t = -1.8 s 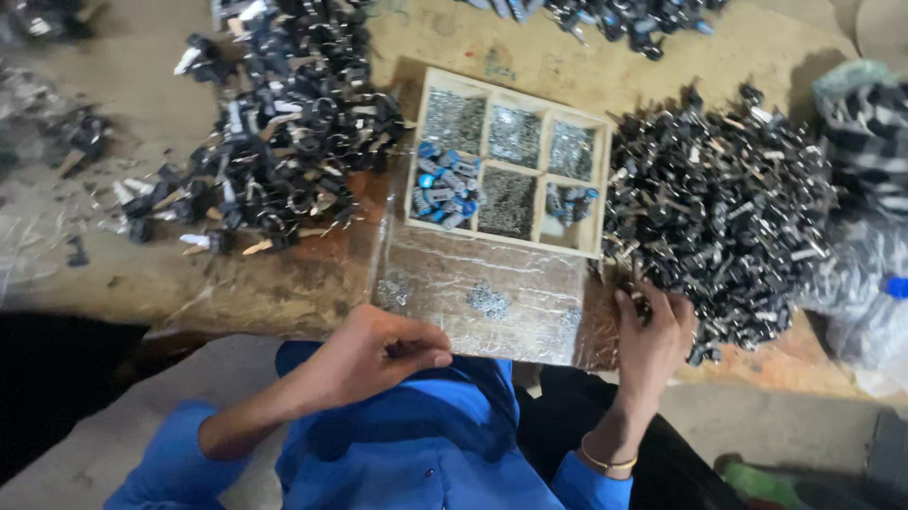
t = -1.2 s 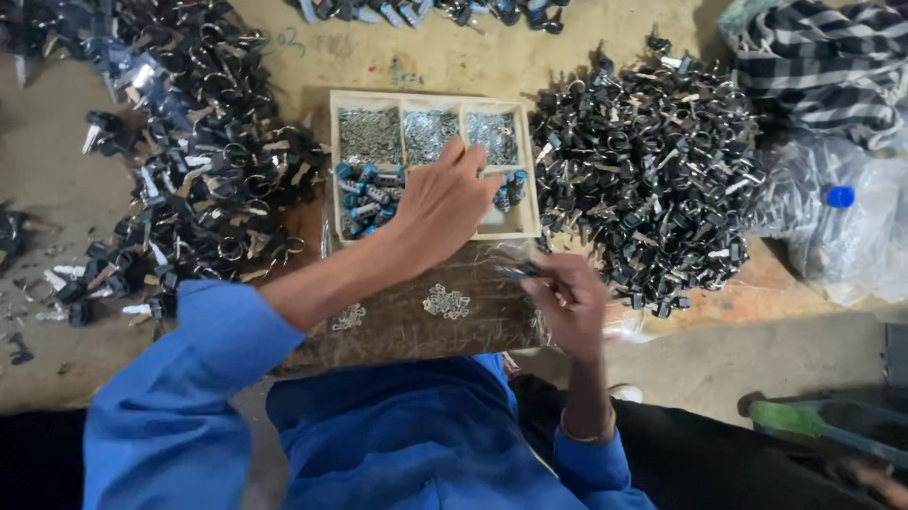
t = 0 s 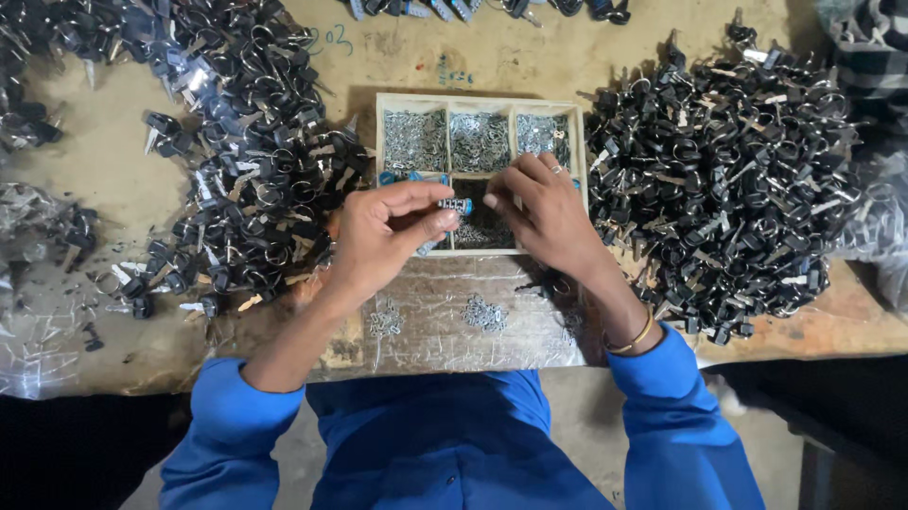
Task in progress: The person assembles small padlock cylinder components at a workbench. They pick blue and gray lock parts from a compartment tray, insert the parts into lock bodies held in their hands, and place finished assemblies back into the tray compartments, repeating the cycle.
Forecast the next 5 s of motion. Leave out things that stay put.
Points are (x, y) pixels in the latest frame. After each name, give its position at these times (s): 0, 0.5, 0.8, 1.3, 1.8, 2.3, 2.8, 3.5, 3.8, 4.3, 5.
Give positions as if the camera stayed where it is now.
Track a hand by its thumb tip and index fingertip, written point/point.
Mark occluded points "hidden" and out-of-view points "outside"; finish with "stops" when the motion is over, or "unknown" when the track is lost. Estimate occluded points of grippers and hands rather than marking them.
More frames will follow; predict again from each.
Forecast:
right hand: (490, 201)/(499, 192) (480, 200)/(479, 191) (475, 200)/(476, 191) (471, 199)/(472, 187) (473, 206)/(470, 193) (483, 197)/(480, 181) (483, 184)/(490, 174) (467, 207)/(462, 194) (480, 190)/(472, 174) (485, 178)/(494, 175) (479, 203)/(470, 193)

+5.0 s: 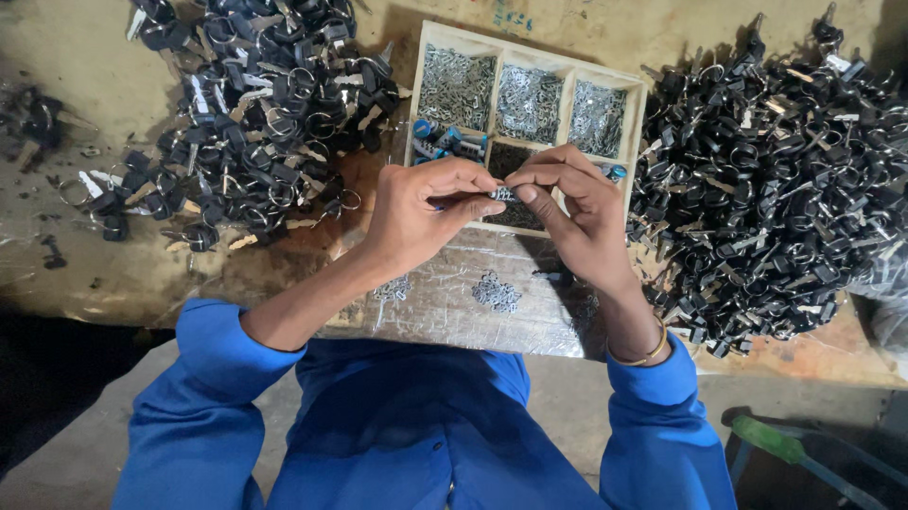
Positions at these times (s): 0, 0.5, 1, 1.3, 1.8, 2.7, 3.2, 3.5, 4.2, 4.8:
right hand: (520, 194)/(514, 182) (517, 199)/(513, 181) (516, 199)/(511, 186) (512, 205)/(508, 191) (578, 195)/(580, 177) (528, 190)/(533, 183) (519, 194)/(529, 185) (518, 194)/(525, 187) (518, 200)/(519, 188) (512, 201)/(509, 192)

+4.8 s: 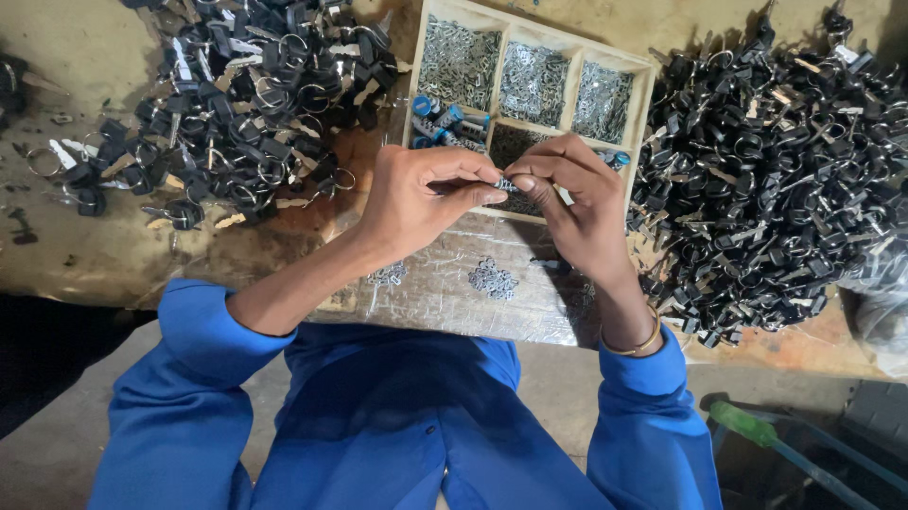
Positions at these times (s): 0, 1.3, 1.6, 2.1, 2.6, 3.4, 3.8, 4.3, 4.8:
gray lock cylinder with blue cap: (506, 184) (507, 181) (509, 181) (505, 190) (455, 279) (435, 353) (439, 353) (425, 354) (415, 353)
left hand: (495, 196)/(498, 175) (494, 191)/(496, 175) (495, 192)/(495, 174) (488, 199)/(489, 185) (438, 285)/(432, 276) (427, 365)/(423, 348) (430, 369)/(425, 352) (414, 367)/(412, 349) (407, 367)/(402, 348)
right hand: (517, 179)/(515, 169) (525, 176)/(514, 174) (535, 178)/(518, 156) (609, 231)/(622, 220) (566, 336)/(583, 329) (499, 378)/(503, 375) (456, 364)/(466, 357) (463, 359)/(469, 335) (424, 375)/(455, 314)

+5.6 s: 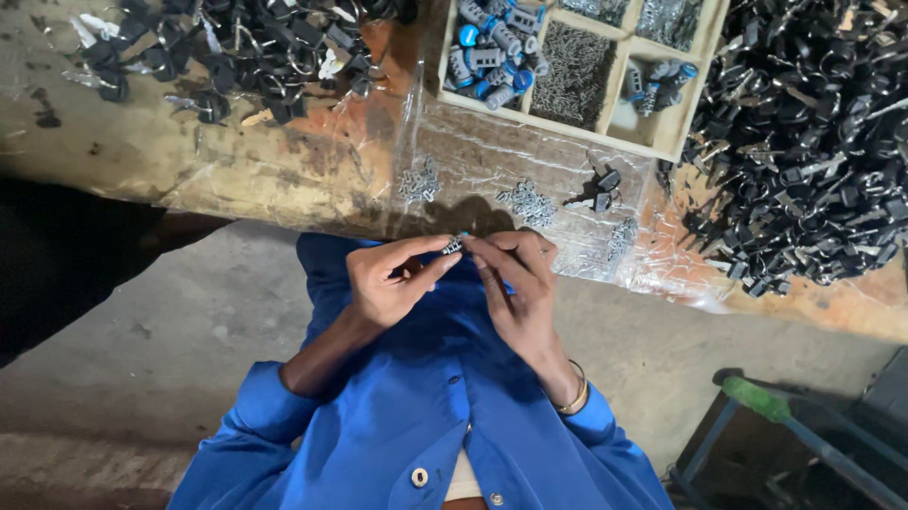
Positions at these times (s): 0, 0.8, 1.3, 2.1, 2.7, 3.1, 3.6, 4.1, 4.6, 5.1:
gray lock cylinder with blue cap: (455, 244) (393, 228) (429, 236) (426, 242) (434, 247) (462, 254) (463, 254) (474, 265) (468, 266) (455, 255)
left hand: (450, 260)/(445, 238) (390, 247)/(379, 227) (422, 255)/(415, 236) (420, 257)/(411, 240) (429, 265)/(419, 245) (455, 273)/(448, 249) (455, 272)/(450, 250) (462, 281)/(463, 268) (461, 279)/(454, 260) (449, 269)/(441, 250)
right hand: (475, 260)/(473, 241) (438, 255)/(453, 223) (460, 256)/(464, 245) (435, 257)/(433, 241) (474, 268)/(478, 261) (482, 267)/(489, 258) (492, 265)/(494, 257) (482, 285)/(491, 277) (586, 285)/(610, 269) (571, 287)/(582, 278)

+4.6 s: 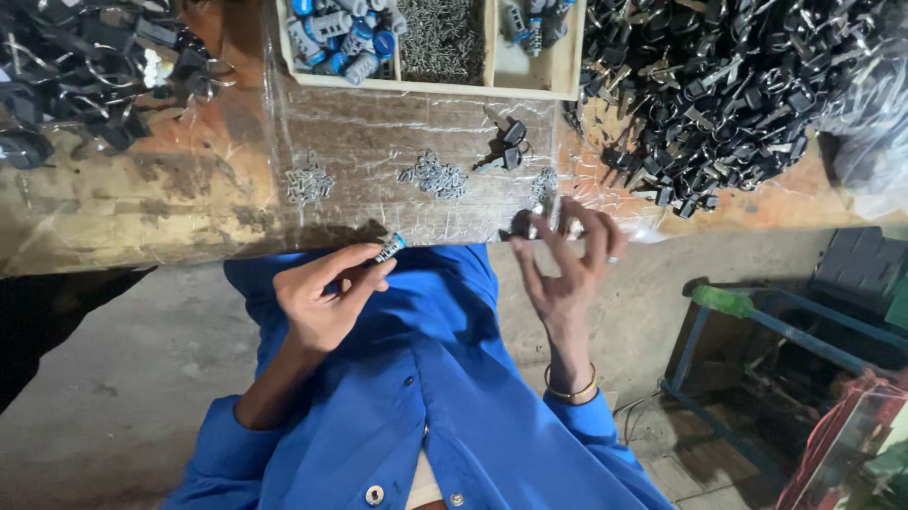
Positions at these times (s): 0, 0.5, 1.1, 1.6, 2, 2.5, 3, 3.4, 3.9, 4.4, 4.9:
gray lock cylinder with blue cap: (389, 248) (372, 240) (378, 231) (358, 224) (347, 227) (348, 229) (355, 220) (358, 221) (297, 228) (312, 225) (344, 222)
left hand: (385, 263)/(371, 245) (370, 257)/(355, 239) (376, 252)/(361, 231) (357, 249)/(340, 226) (348, 249)/(332, 227) (348, 250)/(332, 230) (355, 243)/(339, 220) (353, 244)/(336, 223) (298, 250)/(278, 232) (311, 249)/(294, 231) (341, 246)/(329, 223)
right hand: (516, 239)/(534, 218) (501, 244)/(508, 234) (435, 261)/(438, 251) (412, 238)/(422, 227) (391, 265)/(387, 251) (367, 218)/(349, 187) (392, 280)/(386, 276) (374, 235)/(383, 222) (323, 242)/(306, 209) (374, 238)/(367, 230) (374, 235)/(375, 227)

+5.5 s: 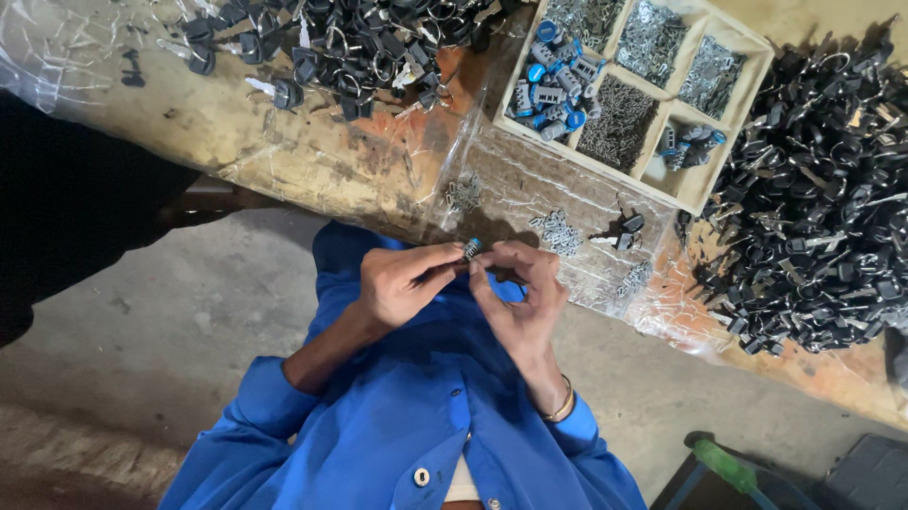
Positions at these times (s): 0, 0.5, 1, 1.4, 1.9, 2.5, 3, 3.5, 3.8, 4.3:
gray lock cylinder with blue cap: (471, 249) (484, 261) (497, 273) (502, 273) hidden hidden hidden hidden hidden hidden
black-headed keys on a ring: (623, 231) (623, 231) (643, 293) (527, 282) hidden hidden hidden hidden hidden hidden
black-headed keys on a ring: hidden hidden hidden hidden hidden hidden hidden (724, 261) (738, 286) (632, 230)
left hand: (456, 266)/(455, 246) (485, 300)/(500, 290) (493, 271)/(504, 259) (489, 276)/(496, 261) (497, 304)/(498, 280) (517, 298)/(522, 277) (627, 201)/(628, 180) (647, 134)/(645, 133) (646, 145)/(645, 145) (658, 117)/(657, 91)
right hand: (475, 267)/(499, 248) (491, 308)/(509, 288) (625, 295)/(642, 285) (519, 284)/(526, 269) (672, 216)/(683, 194) (718, 248)/(756, 227) (685, 222)/(711, 199) (720, 237)/(730, 233) (734, 253)/(733, 272) (632, 234)/(650, 226)

